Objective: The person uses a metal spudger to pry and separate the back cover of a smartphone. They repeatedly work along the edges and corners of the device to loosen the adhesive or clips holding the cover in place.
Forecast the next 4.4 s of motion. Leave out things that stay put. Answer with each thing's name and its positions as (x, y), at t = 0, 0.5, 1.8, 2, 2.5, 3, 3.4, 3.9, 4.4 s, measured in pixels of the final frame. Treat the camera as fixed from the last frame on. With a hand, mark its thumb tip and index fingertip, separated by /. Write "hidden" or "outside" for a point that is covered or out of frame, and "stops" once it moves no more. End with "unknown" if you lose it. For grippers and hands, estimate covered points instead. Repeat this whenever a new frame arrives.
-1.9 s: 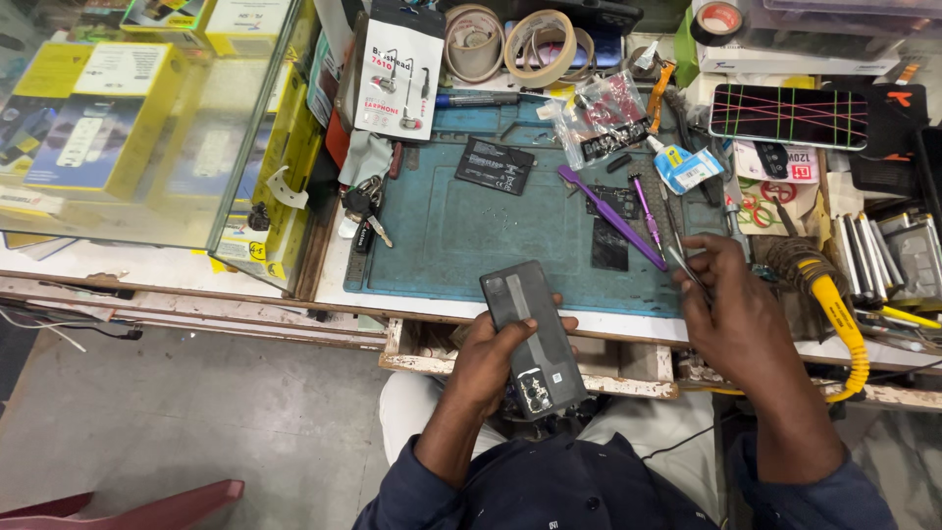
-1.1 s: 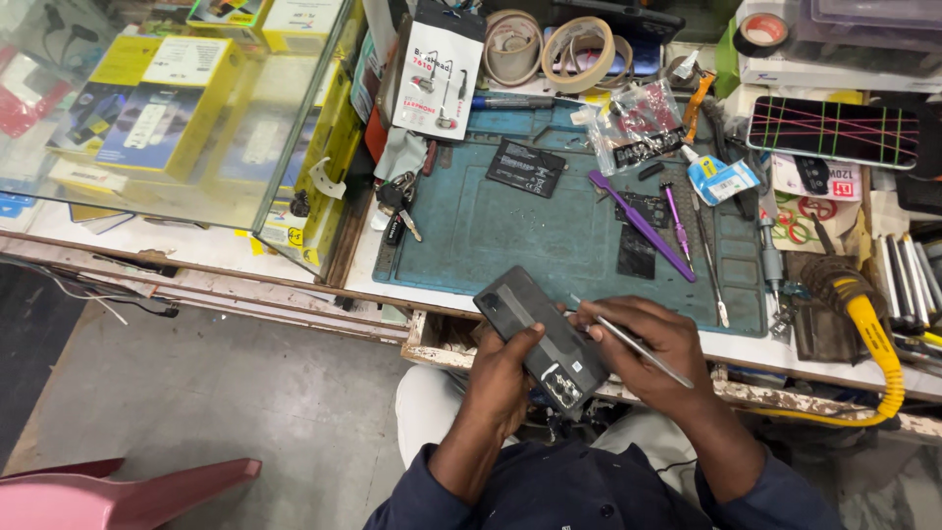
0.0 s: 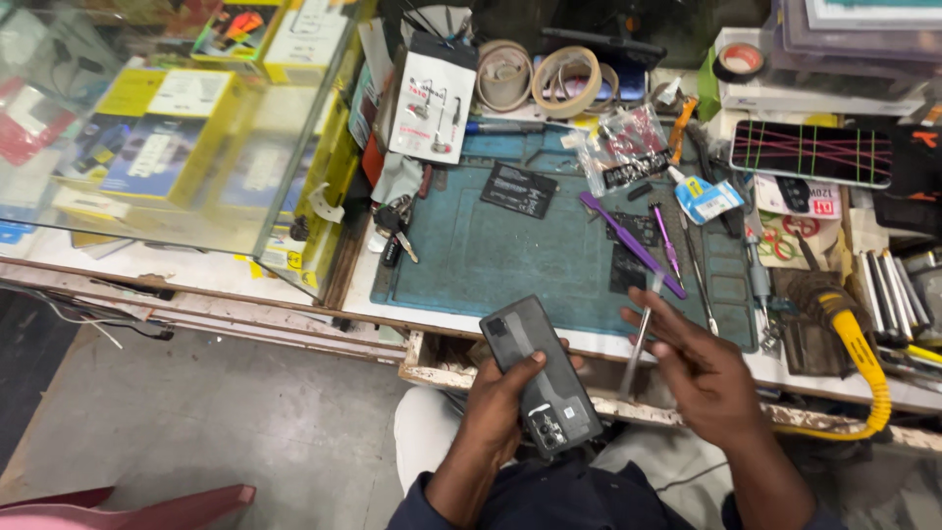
dark grey smartphone: (540, 375) (541, 374) (549, 363) (550, 362) (551, 363) (549, 360) (540, 351) (538, 359) (557, 355)
metal tweezers: (640, 337) (712, 286) hidden hidden hidden hidden (721, 326) (728, 244) (754, 237)
left hand: (541, 356)/(557, 343) (541, 352)/(556, 337) (551, 344)/(567, 334) (552, 341)/(569, 330) (553, 342)/(568, 332) (552, 341)/(567, 329) (536, 333)/(550, 316) (525, 336)/(530, 312) (533, 340)/(540, 316)
right hand: (656, 347)/(652, 299) (716, 308)/(719, 284) (731, 294)/(719, 280) (730, 290)/(720, 280) (720, 299)/(722, 264) (729, 306)/(726, 256) (718, 308)/(703, 287) (720, 291)/(732, 285) (726, 283)/(748, 244)

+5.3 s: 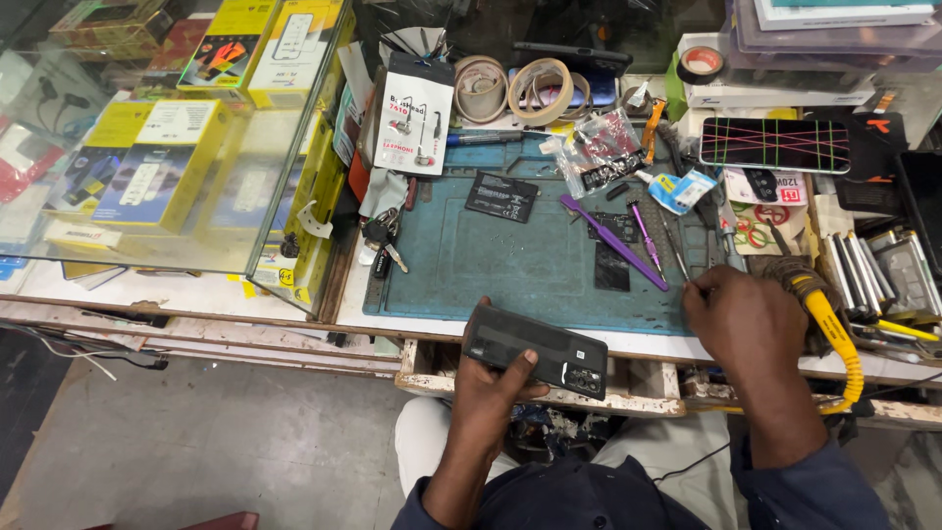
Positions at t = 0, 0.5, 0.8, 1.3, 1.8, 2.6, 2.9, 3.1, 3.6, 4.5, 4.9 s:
dark grey smartphone: (536, 352) (518, 331) (505, 317) (505, 317) (513, 317) (507, 325) (507, 329) (509, 330) (507, 338) stops
metal spudger: (679, 261) (708, 277) (697, 278) (652, 278) (623, 304) (586, 320) (585, 319) (585, 316) (580, 311) stops
left hand: (532, 353)/(484, 304) (521, 343)/(440, 288) (510, 343)/(435, 279) (482, 320)/(446, 271) (494, 341)/(478, 287) (485, 338)/(463, 292) (482, 340)/(463, 303) (471, 345)/(468, 313) (469, 348)/(472, 317) (477, 345)/(470, 309) (477, 345)/(473, 310)
right hand: (685, 289)/(699, 287) (707, 282)/(723, 276) (702, 290)/(696, 271) (690, 288)/(671, 277) (633, 286)/(648, 284) (561, 318)/(549, 306) (558, 321)/(549, 312) stops

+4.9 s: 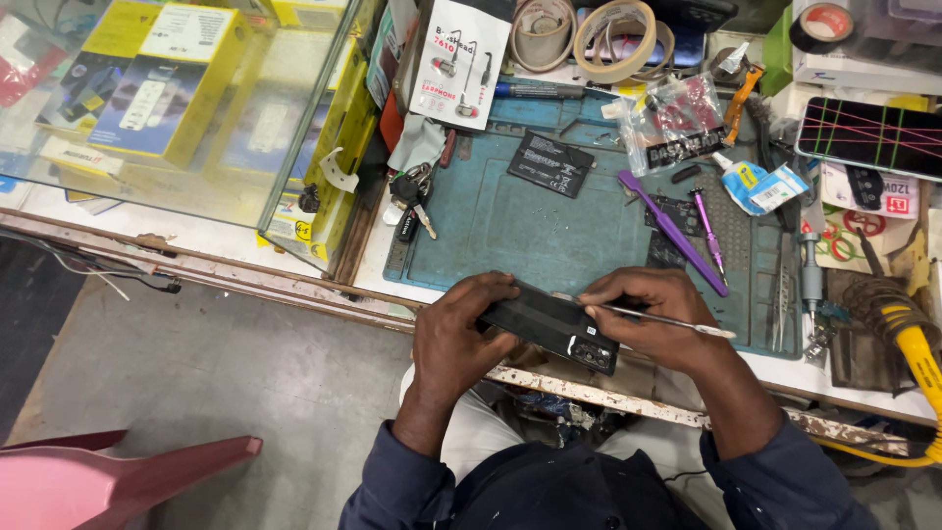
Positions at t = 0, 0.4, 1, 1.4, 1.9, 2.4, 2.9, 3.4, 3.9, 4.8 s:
metal spudger: (645, 315) (638, 314) (630, 312) (636, 310) (627, 313) (634, 314) (638, 314) (633, 314) (628, 315) (621, 312)
right hand: (595, 317)/(589, 302) (593, 318)/(588, 307) (582, 314)/(576, 301) (582, 310)/(582, 299) (578, 315)/(577, 305) (583, 314)/(580, 303) (583, 314)/(581, 302) (582, 313)/(581, 303) (581, 315)/(577, 306) (572, 313)/(575, 302)

